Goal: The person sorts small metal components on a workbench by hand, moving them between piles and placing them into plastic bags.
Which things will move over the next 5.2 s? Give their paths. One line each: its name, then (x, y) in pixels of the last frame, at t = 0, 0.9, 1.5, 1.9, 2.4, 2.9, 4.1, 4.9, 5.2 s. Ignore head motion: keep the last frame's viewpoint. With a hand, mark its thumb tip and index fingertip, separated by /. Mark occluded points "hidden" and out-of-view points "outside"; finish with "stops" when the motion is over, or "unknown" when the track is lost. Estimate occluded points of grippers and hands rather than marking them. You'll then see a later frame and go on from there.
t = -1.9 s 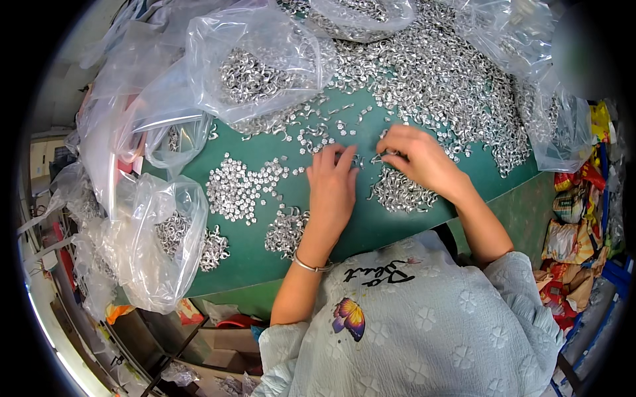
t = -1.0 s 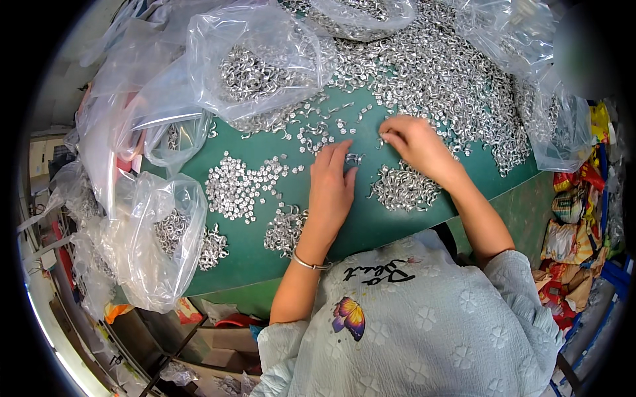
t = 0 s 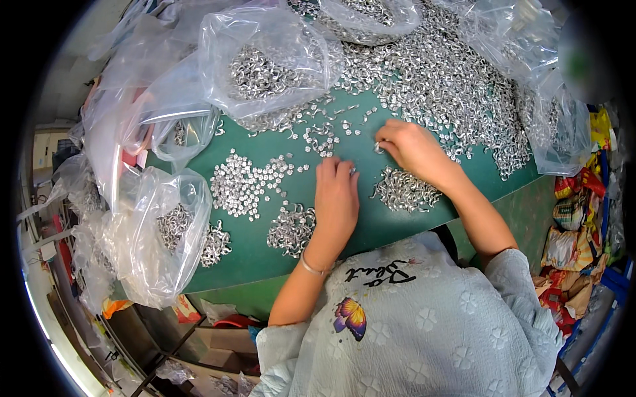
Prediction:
left hand: (355, 175)/(350, 164) (367, 173)/(369, 151) (390, 159)/(387, 151) (303, 202)/(301, 197) (320, 216)/(317, 203) (311, 184)/(305, 164) (258, 218)/(251, 215) (320, 145)/(319, 126) (308, 138)/(308, 127)
right hand: (383, 143)/(384, 141) (402, 155)/(395, 150) (411, 152)/(402, 143) (400, 150)/(395, 139) (372, 153)/(371, 146) (339, 175)/(335, 168) (389, 167)/(385, 160) (366, 125)/(359, 112) (366, 116)/(359, 105)

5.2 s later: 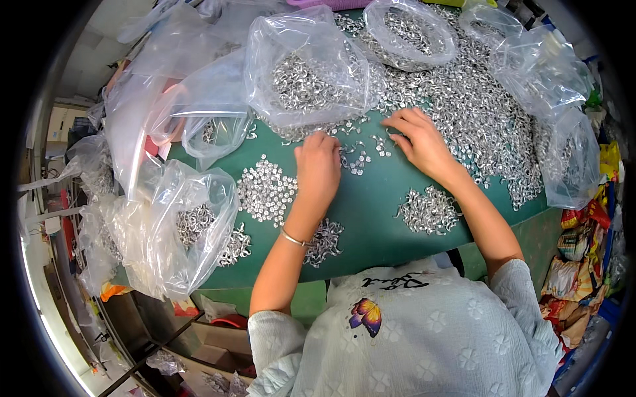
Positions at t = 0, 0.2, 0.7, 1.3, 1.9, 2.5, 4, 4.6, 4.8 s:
left hand: (336, 154)/(337, 143) (351, 152)/(354, 141) (356, 144)/(356, 137) (354, 203)/(357, 196) (356, 219)/(358, 210) (350, 212)/(347, 196) (343, 199)/(343, 184) (333, 160)/(330, 151) (338, 186)/(338, 176)
right hand: (393, 138)/(388, 127) (388, 145)/(380, 134) (395, 141)/(391, 134) (375, 207)/(370, 198) (383, 153)/(386, 149) (352, 170)/(354, 160) (371, 166)/(371, 157) (363, 157)/(362, 152) (361, 194)/(361, 188)

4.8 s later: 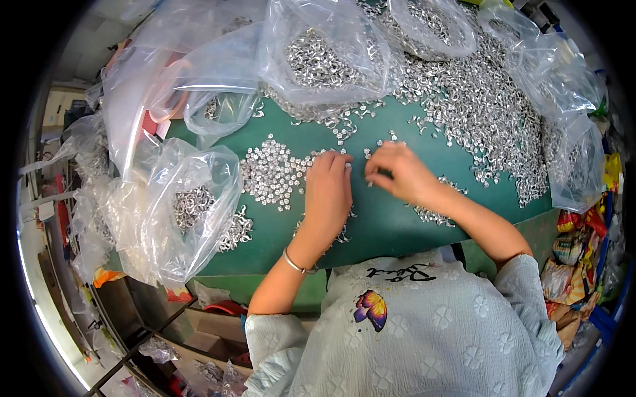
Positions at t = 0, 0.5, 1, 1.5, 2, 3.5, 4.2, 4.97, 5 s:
left hand: (349, 171)/(349, 160) (356, 212)/(357, 200) (356, 141)/(354, 123) (364, 133)/(367, 124) (363, 130)/(365, 121) (336, 158)/(334, 148) (326, 161)/(329, 148) (311, 196)/(313, 182) (310, 200)/(313, 186)
right hand: (371, 180)/(372, 174) (369, 131)/(365, 126) (375, 129)/(370, 117) (385, 127)/(381, 120) (383, 122)/(381, 118) (355, 143)/(349, 128) (370, 130)/(371, 125) (399, 140)/(397, 130) (400, 139)/(399, 129)

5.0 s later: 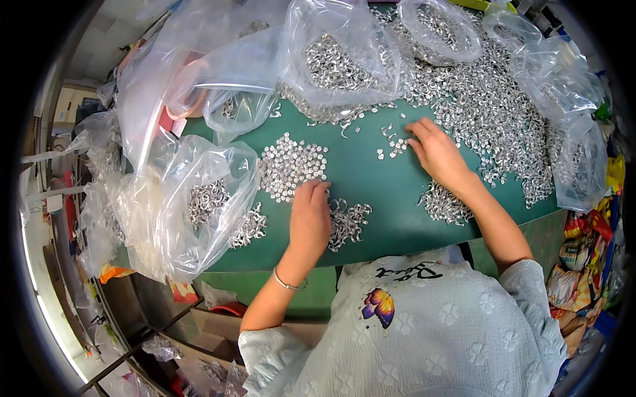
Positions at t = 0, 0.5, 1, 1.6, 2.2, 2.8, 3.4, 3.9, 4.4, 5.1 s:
small cluster of silver discs: (396, 147) (389, 151) (372, 158) (338, 173) hidden hidden hidden hidden hidden hidden
left hand: (324, 200)/(327, 185) (333, 224)/(340, 198) (339, 222)/(343, 203) (321, 229)/(320, 215) (347, 199)/(342, 197) (369, 219)/(368, 207) (357, 216)/(354, 200) (356, 214)/(358, 201) (355, 216)/(354, 201) (341, 219)/(341, 202)
right hand: (411, 142)/(409, 132) (397, 158)/(394, 142) (377, 168)/(370, 150) (348, 167)/(334, 155) (361, 166)/(349, 158) (384, 209)/(375, 196) (377, 213)/(369, 201) (382, 206)/(375, 197) (370, 213)/(367, 202) (371, 209)/(367, 198)

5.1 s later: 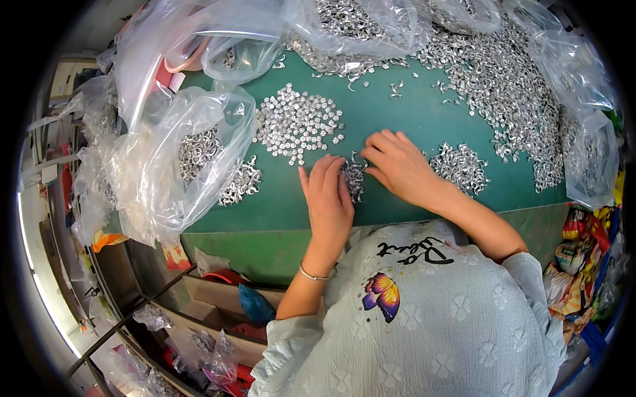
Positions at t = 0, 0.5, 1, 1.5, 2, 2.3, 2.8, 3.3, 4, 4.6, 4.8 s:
pile of curved silver metal pieces: (459, 170) (459, 170) (459, 170) (446, 169) (452, 169) (452, 169) (457, 170) (453, 168) (450, 166) (444, 164) (442, 161)
left hand: (341, 179)/(342, 160) (339, 182)/(336, 165) (331, 184)/(329, 169) (327, 188)/(320, 169) (322, 198)/(315, 176) (319, 231)/(327, 220) (356, 224)/(371, 227) (376, 219)/(388, 216) (449, 207)/(466, 214) (433, 195)/(467, 200) (439, 194)/(470, 204)
right hand: (373, 170)/(370, 158) (370, 172)/(365, 165) (364, 172)/(358, 165) (426, 161)/(418, 153) (382, 177)/(362, 160) (370, 182)/(347, 165) (419, 172)/(416, 162) (438, 179)/(434, 168) (462, 190)/(467, 158) (446, 230)/(447, 207) (441, 245)/(442, 227)

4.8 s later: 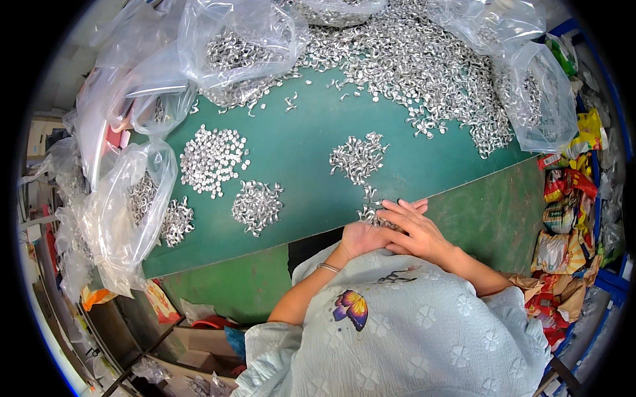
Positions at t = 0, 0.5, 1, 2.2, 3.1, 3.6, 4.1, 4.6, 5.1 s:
handful of curved silver metal pieces: (377, 213) (370, 225) (379, 222) (381, 220) (383, 218) (376, 222) (372, 223) (378, 222) (384, 220)
left hand: (374, 194)/(412, 196) (359, 205)/(387, 206) (367, 196)/(401, 198) (371, 194)/(404, 196) (376, 193)/(409, 195) (367, 194)/(403, 199) (362, 203)/(382, 199) (362, 199)/(388, 192) (369, 197)/(401, 200)
right hand: (388, 246)/(381, 227) (382, 241)/(370, 225) (383, 166)/(383, 156) (379, 165)/(379, 160) (377, 151)/(360, 133) (389, 194)/(377, 169) (387, 234)/(378, 212) (377, 187)/(379, 177) (298, 188)/(294, 179)

